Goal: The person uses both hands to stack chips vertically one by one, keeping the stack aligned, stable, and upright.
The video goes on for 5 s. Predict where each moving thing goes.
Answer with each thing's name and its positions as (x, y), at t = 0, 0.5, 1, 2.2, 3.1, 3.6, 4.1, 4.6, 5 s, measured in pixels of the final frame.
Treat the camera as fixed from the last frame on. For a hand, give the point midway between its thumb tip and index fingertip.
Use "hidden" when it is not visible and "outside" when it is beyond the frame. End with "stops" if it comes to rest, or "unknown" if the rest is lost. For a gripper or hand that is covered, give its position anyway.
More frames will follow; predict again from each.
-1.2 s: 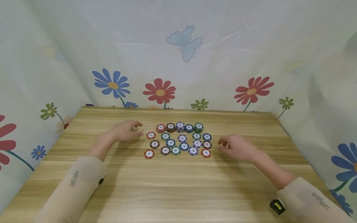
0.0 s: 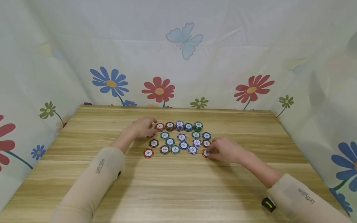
red poker chip: (206, 153) (207, 153) (208, 154) (197, 141) (181, 133) (173, 132) (167, 130) (163, 127) (163, 125)
right hand: (209, 154) (208, 153) (210, 155) (198, 141) (183, 134) (176, 133) (170, 131) (167, 128) (166, 124)

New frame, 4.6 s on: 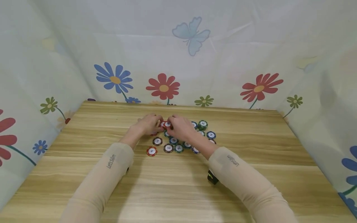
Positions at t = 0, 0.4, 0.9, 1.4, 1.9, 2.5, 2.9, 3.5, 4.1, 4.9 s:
left hand: (167, 125) (167, 126) (166, 125) (166, 125) (166, 126) (166, 126) (166, 125) (167, 125) (169, 125) (176, 125)
right hand: (171, 126) (170, 122) (169, 121) (167, 121) (170, 125) (170, 125) (172, 123) (191, 124) (208, 130) (216, 141)

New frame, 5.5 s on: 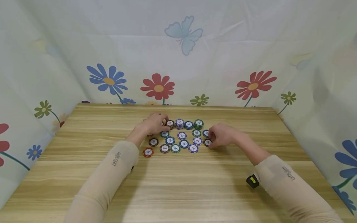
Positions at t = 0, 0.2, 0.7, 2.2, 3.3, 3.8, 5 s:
black poker chip: (208, 142) (207, 142) (208, 142) (182, 125) (171, 123) stops
right hand: (212, 143) (211, 144) (211, 143) (185, 126) (176, 124) stops

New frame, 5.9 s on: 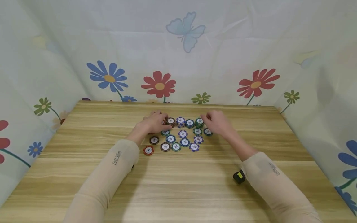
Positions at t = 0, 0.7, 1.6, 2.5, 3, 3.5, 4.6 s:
blue poker chip: (208, 132) (208, 132) (207, 132) (204, 123) (195, 122) (191, 123) (190, 122)
left hand: (173, 122) (178, 121) (188, 122) stops
right hand: (207, 120) (211, 131) (211, 133) (207, 125) (198, 124) (195, 124) (195, 124)

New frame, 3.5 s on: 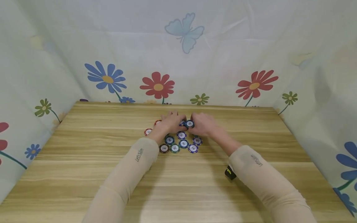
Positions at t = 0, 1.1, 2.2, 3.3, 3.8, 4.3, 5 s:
purple poker chip: (193, 149) (193, 149) (193, 149) (192, 148) (193, 148) (190, 133) (186, 124)
right hand: (194, 125) (193, 125) (204, 135) (195, 149) (196, 148) (193, 134) (189, 126)

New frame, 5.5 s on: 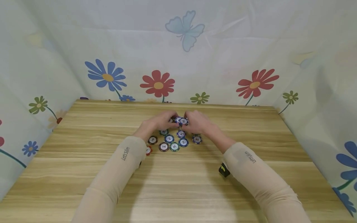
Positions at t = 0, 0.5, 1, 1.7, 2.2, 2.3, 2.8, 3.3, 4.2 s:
right hand: (186, 122) (184, 121) (186, 120) (185, 120) (185, 121) (185, 121) (186, 119) (196, 130) (205, 138)

